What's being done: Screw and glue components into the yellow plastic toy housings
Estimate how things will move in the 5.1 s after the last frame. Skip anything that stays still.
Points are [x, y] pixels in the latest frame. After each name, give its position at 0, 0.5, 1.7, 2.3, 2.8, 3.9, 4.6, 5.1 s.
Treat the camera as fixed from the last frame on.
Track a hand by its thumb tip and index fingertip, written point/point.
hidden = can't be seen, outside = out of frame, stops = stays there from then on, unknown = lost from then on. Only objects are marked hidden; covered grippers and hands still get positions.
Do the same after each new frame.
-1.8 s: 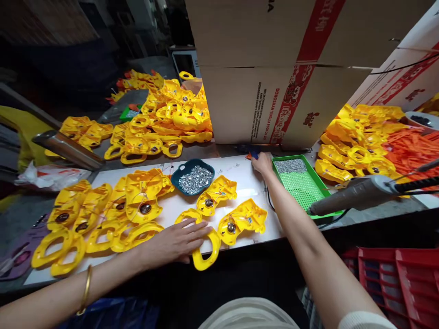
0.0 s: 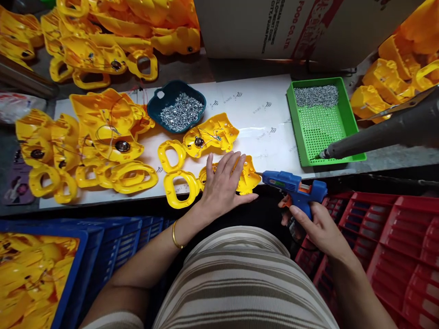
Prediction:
blue hot glue gun: [295, 188] [296, 188] [275, 129] [269, 134] [269, 135] [270, 78] [262, 82] [262, 82]
left hand: [256, 194]/[245, 157] [256, 194]/[247, 156] [239, 145]/[219, 111] [240, 147]/[223, 114] [240, 147]/[223, 114] [241, 144]/[223, 109] [206, 159]/[189, 137] [204, 156]/[193, 138]
right hand: [290, 207]/[282, 206] [291, 207]/[286, 211] [272, 145]/[266, 147] [263, 147]/[261, 153] [262, 149]/[265, 158] [262, 81]/[269, 101] [230, 118]/[227, 118] [207, 141]/[206, 144]

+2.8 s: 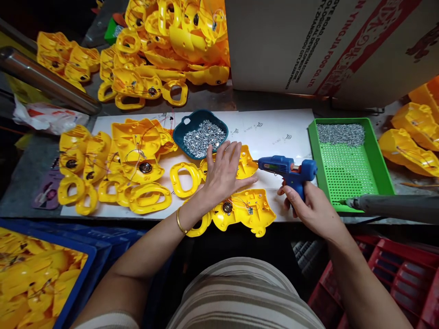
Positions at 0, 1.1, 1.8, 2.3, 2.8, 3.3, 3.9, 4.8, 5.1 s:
blue hot glue gun: [289, 171] [294, 115] [285, 115] stops
yellow plastic toy housing: [216, 169] [215, 168] [218, 167] [218, 166] [224, 170] [226, 169] [224, 171] [221, 174] [224, 171]
left hand: [258, 179]/[244, 145] [259, 175]/[245, 140] [222, 186]/[208, 163] [221, 184]/[212, 165] [244, 162]/[246, 163] [247, 156]/[248, 156] [252, 159]/[249, 162] [246, 162]/[246, 165] [253, 167]/[250, 148]
right hand: [283, 188]/[283, 194] [287, 117]/[291, 135] [252, 152]/[248, 150] [226, 171]/[224, 172] [246, 158]/[244, 150] [257, 150]/[253, 145] [260, 159]/[253, 156] [249, 159]/[248, 160] [246, 159]/[247, 159]

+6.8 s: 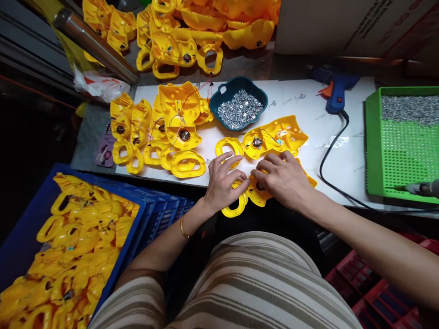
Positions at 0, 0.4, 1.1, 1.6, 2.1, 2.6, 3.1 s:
yellow plastic toy housing: [264, 187] [265, 188] [272, 187] [273, 185] [271, 186] [272, 186] [264, 199]
left hand: [247, 178]/[244, 181] [250, 177]/[247, 179] [299, 178]/[303, 175] [304, 181]/[302, 183] [306, 181]/[300, 183] [304, 183]/[300, 185] [295, 199]/[294, 198]
right hand: [260, 175]/[256, 175] [262, 176]/[259, 175] [324, 178]/[321, 175] [333, 180]/[322, 169] [317, 191]/[305, 177] [313, 182]/[300, 180] [305, 198]/[287, 186]

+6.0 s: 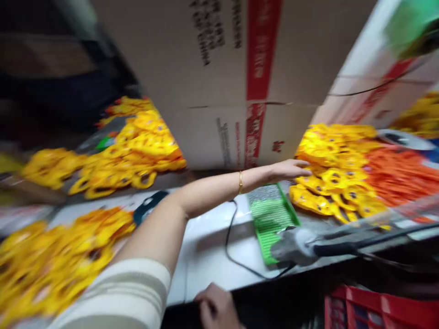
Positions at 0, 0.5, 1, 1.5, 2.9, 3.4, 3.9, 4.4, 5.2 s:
yellow plastic toy housing: [98, 251] [98, 251] [103, 250] [85, 256] [215, 246] [211, 250] [211, 250] [215, 248] [217, 249]
yellow plastic toy housing: hidden hidden hidden [105, 268] [181, 253] [178, 256] stops
small round wired speaker: [98, 254] [98, 254] [98, 254] [83, 261] [213, 246] [211, 260] [211, 258] [213, 247] [213, 248]
left hand: [301, 177]/[307, 171] [46, 269]/[61, 261] [90, 279]/[84, 275] [70, 299]/[66, 297] [209, 263]/[209, 256] [211, 253]/[206, 246] [209, 251]/[208, 246] [207, 250]/[208, 235] [205, 255]/[205, 229]
right hand: [200, 311]/[195, 309] [145, 291]/[149, 284] [114, 277]/[114, 269] [105, 294]/[104, 281] [217, 247]/[217, 242] [216, 267]/[211, 260] [216, 263]/[213, 253] [214, 248]/[215, 244] [214, 251]/[216, 246]

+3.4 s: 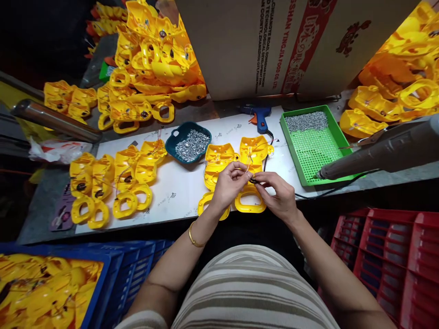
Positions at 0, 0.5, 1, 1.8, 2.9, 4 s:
left hand: [254, 174]/[246, 171] [250, 173]/[247, 171] [244, 175]/[243, 163] [242, 179]/[238, 158] [247, 178]/[245, 154] [247, 176]/[247, 152]
right hand: [260, 186]/[254, 180] [258, 183]/[253, 176] [251, 174]/[250, 171] [251, 176]/[250, 174] [254, 178]/[251, 174] [282, 147]/[276, 133]

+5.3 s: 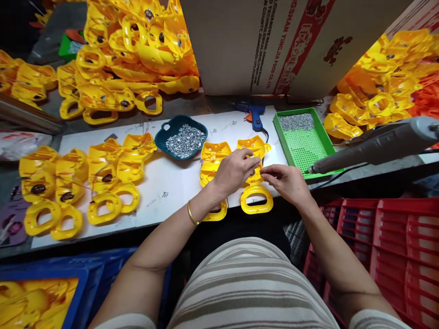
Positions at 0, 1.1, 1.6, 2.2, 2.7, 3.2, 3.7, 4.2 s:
small round wired speaker: [217, 182] [217, 182] [217, 182] [221, 188] [218, 193] [218, 196] [219, 187] [217, 182]
left hand: [256, 164]/[258, 162] [251, 196]/[244, 196] [220, 193]/[213, 184] [218, 202]/[212, 192] [216, 196]/[217, 192] [214, 196]/[214, 191] [209, 193]/[206, 185] [213, 194]/[199, 171]
right hand: [263, 175]/[259, 172] [260, 193]/[254, 183] [260, 190]/[254, 180] [222, 188]/[224, 185] [226, 200]/[220, 200] [219, 202]/[213, 195] [218, 192]/[217, 188] [217, 185]/[217, 182]

